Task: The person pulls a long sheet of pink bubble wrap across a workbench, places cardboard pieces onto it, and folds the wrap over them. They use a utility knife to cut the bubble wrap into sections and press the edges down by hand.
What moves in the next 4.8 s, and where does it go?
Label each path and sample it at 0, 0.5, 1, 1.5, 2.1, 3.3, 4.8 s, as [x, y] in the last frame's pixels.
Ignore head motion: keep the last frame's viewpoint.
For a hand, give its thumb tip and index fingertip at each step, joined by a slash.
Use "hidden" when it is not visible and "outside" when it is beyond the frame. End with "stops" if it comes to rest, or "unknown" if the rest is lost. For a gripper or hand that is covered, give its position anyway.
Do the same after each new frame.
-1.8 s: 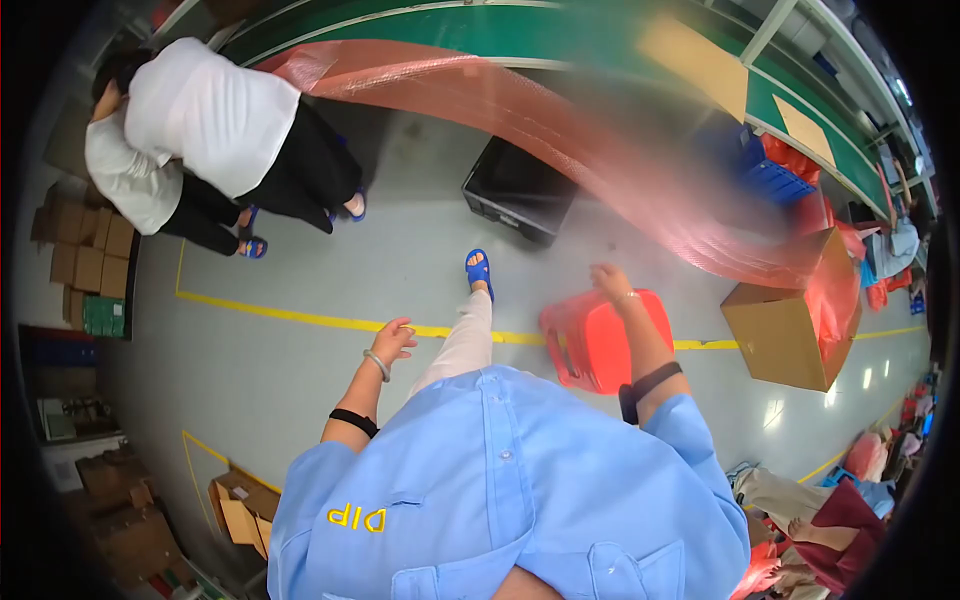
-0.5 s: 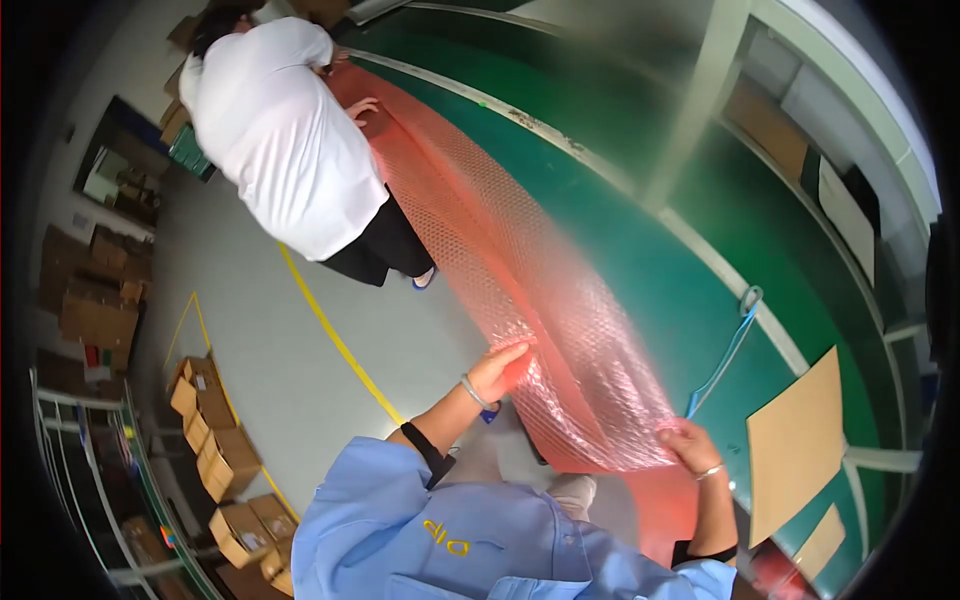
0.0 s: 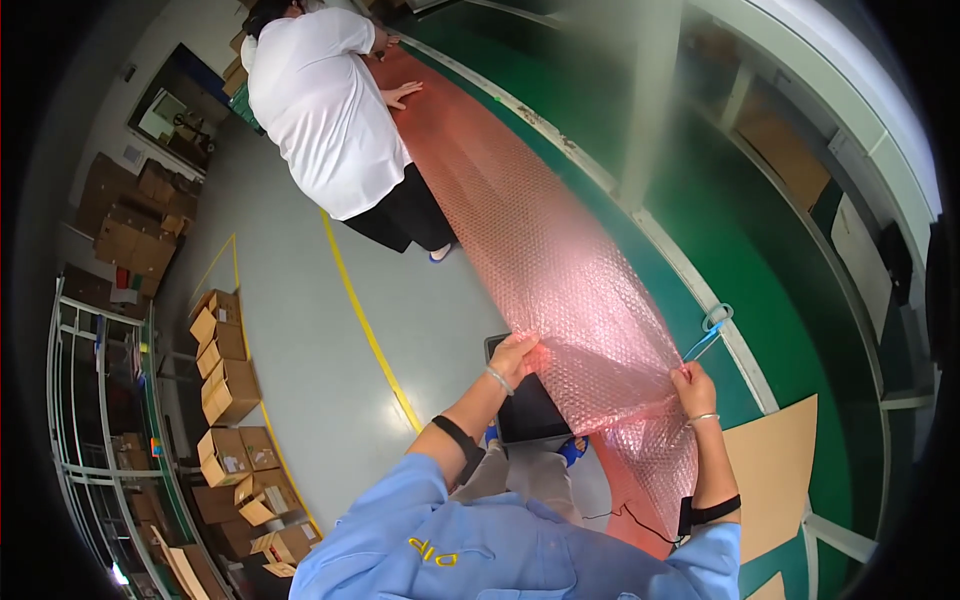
long pink bubble wrap sheet: [597, 352] [600, 343] [614, 353] [621, 389] [645, 427] [665, 360] [672, 321]
blue strap with looped cord: [706, 336] [706, 336] [706, 336] [706, 336] [706, 336] [669, 281] hidden
left hand: [536, 335]/[539, 337] [540, 343]/[532, 338] [596, 413]/[617, 389] [605, 423]/[629, 410] [618, 462]/[632, 449] [687, 378]/[689, 371] [732, 323]/[718, 320]
right hand: [674, 372]/[682, 373] [677, 375]/[686, 377] [677, 390]/[686, 391] [675, 486]/[674, 488] [729, 482]/[728, 484] [723, 244]/[713, 235] [740, 430]/[733, 427]

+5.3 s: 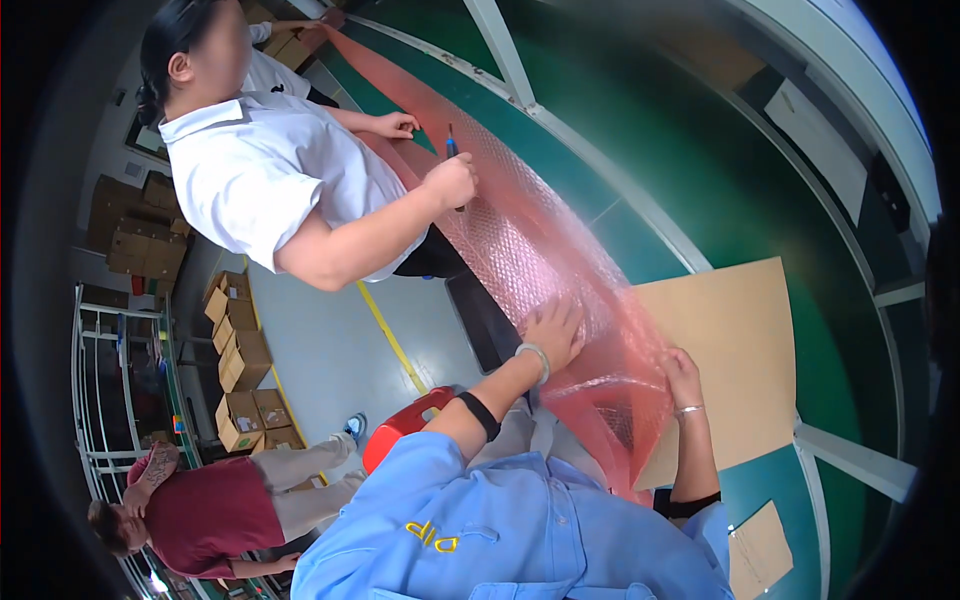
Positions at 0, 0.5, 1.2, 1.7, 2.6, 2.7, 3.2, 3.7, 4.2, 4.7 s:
long pink bubble wrap sheet: [570, 300] [571, 355] [612, 433] [569, 343] [521, 407] [516, 407] [533, 464] [574, 525] [632, 534] [706, 536]
large cardboard sheet: [717, 367] [717, 367] [717, 367] [706, 339] [823, 370] stops
left hand: [580, 343]/[579, 309] [573, 340]/[577, 301] [597, 407]/[619, 377] [575, 341]/[573, 299] [552, 329]/[562, 296] [549, 328]/[560, 298] [512, 435]/[513, 422] [555, 491]/[553, 482] [696, 336]/[687, 331] [739, 356]/[767, 345]
right hand: [662, 358]/[660, 358] [593, 504]/[597, 498] [666, 498]/[667, 494] [723, 423]/[716, 421] [560, 471]/[573, 464] [554, 472]/[563, 469] [517, 489]/[529, 477] [545, 557]/[562, 551] [601, 591]/[606, 585] outside

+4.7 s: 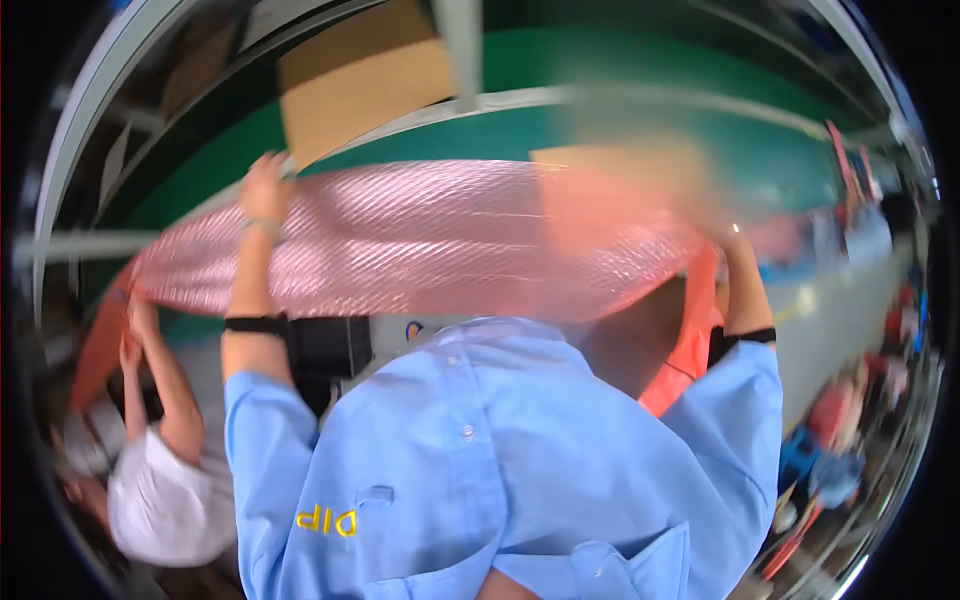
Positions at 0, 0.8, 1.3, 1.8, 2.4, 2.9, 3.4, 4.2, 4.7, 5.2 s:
long pink bubble wrap sheet: [450, 240] [403, 230] [340, 247] [324, 256] [312, 255] [314, 254] [328, 251] [366, 244] [383, 244] [395, 232]
left hand: [286, 179]/[284, 153] [439, 267]/[429, 244] [447, 265]/[438, 237] [376, 278]/[349, 259] [375, 272]/[353, 253] [392, 269]/[369, 249] [450, 271]/[433, 243] [473, 265]/[452, 240] [504, 272]/[484, 244] [510, 267]/[492, 244]
right hand: [674, 203]/[677, 203] [648, 144]/[654, 134] [505, 168]/[490, 151] [511, 169]/[495, 153] [514, 168]/[499, 152] [511, 169]/[494, 153] [507, 166]/[489, 151] [588, 166]/[584, 139] [592, 160]/[590, 137] [596, 156]/[594, 137]

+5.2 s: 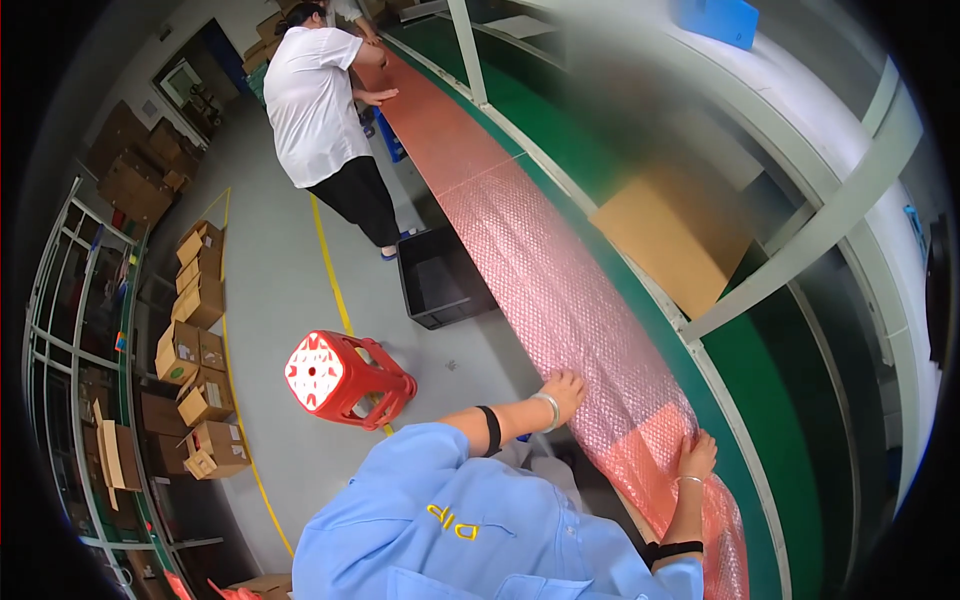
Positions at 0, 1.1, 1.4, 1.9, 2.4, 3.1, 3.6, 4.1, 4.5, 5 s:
long pink bubble wrap sheet: [562, 307] [623, 428] [612, 409] [602, 391] [593, 384] [591, 368] [588, 358] [620, 413] [669, 460] [652, 493]
left hand: [568, 413]/[581, 391] [633, 495]/[648, 477] [637, 488]/[657, 469] [632, 488]/[653, 467] [614, 468]/[635, 447] [623, 440]/[634, 418] [620, 438]/[633, 415] [616, 427]/[623, 409] [587, 374]/[598, 353] [576, 318]/[594, 302]
right hand: [686, 443]/[701, 434] [690, 563]/[711, 535] [686, 578]/[707, 557] [688, 551]/[706, 538] [708, 519]/[710, 518] [698, 468]/[701, 467] [702, 541]/[695, 539] [726, 536]/[726, 541] [729, 503]/[732, 504] [684, 578]/[689, 584]

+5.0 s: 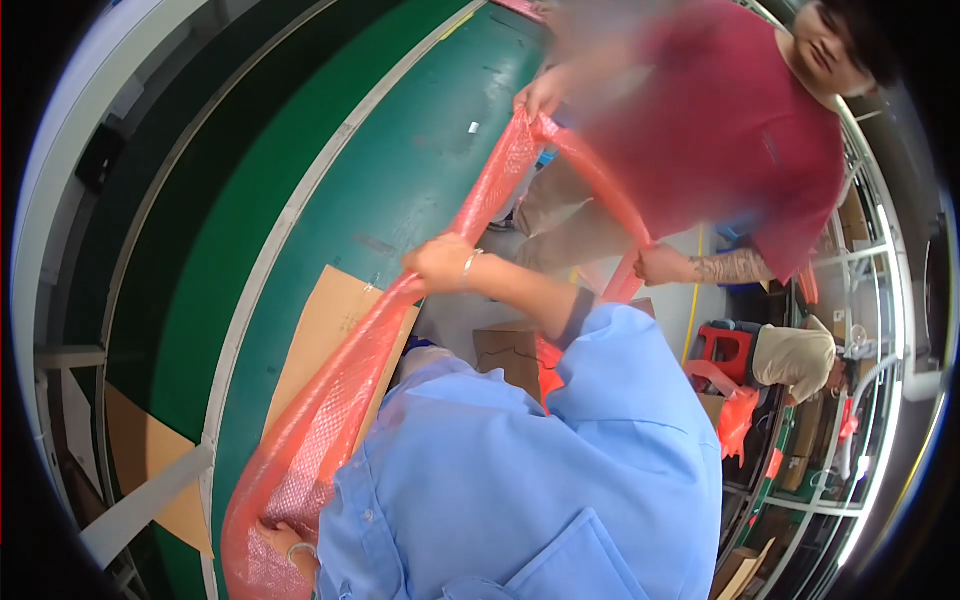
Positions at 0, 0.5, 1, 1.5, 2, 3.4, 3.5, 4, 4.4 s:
long pink bubble wrap sheet: [345, 382] [302, 323] [306, 347] [262, 457] [282, 460] [274, 483] [274, 481] [279, 484] [285, 476]
left hand: [274, 523]/[252, 517] [255, 498]/[231, 493] [298, 382]/[291, 354] [276, 447]/[268, 435] [325, 394]/[329, 382] [337, 474]/[313, 474] [337, 474]/[313, 474] [341, 474]/[322, 473] [338, 481]/[325, 477]
right hand: [409, 295]/[416, 273] [262, 372]/[255, 349] [243, 413]/[227, 391] [299, 403]/[292, 390] [329, 272]/[324, 271] [268, 368]/[265, 355] [269, 366]/[267, 355] [267, 384]/[264, 373] [266, 395]/[264, 386]

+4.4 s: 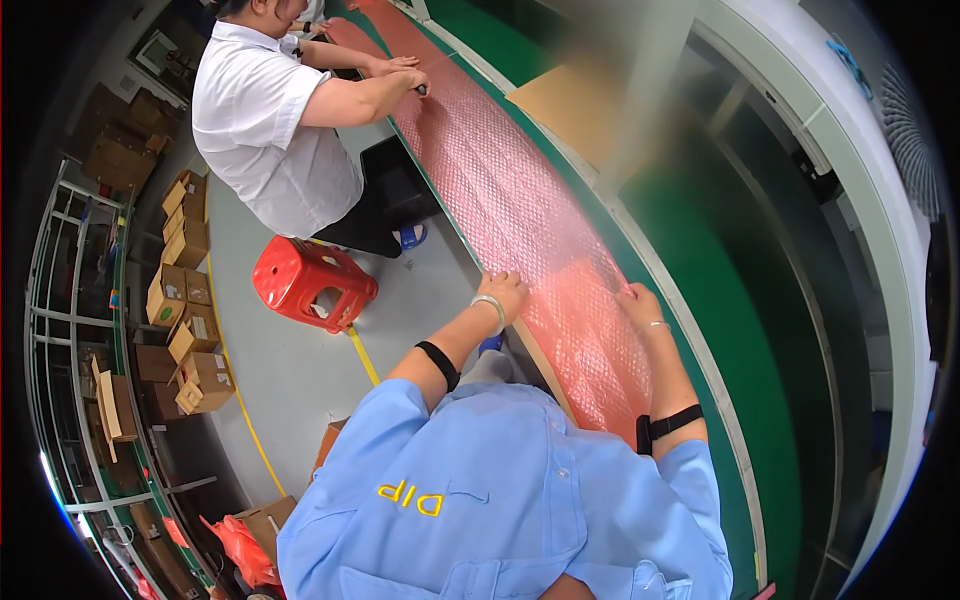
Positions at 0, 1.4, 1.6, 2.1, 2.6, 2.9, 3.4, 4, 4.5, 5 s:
long pink bubble wrap sheet: [547, 255] [526, 217] [520, 213] [495, 194] [481, 186] stops
left hand: [515, 301]/[522, 289] [489, 220]/[494, 209] [482, 221]/[489, 206] [450, 153]/[449, 138] [423, 126]/[422, 110] [425, 122]/[428, 108] [434, 135]/[437, 121] [481, 214]/[491, 195] [500, 260]/[513, 243] [502, 258]/[515, 237]
right hand: [620, 296]/[625, 296] [630, 326]/[640, 334] [621, 304]/[629, 312] [582, 255]/[592, 264] [580, 262]/[592, 269] [580, 262]/[593, 270] [578, 255]/[590, 264] [575, 252]/[589, 260] [573, 248]/[586, 257] [571, 238]/[584, 245]

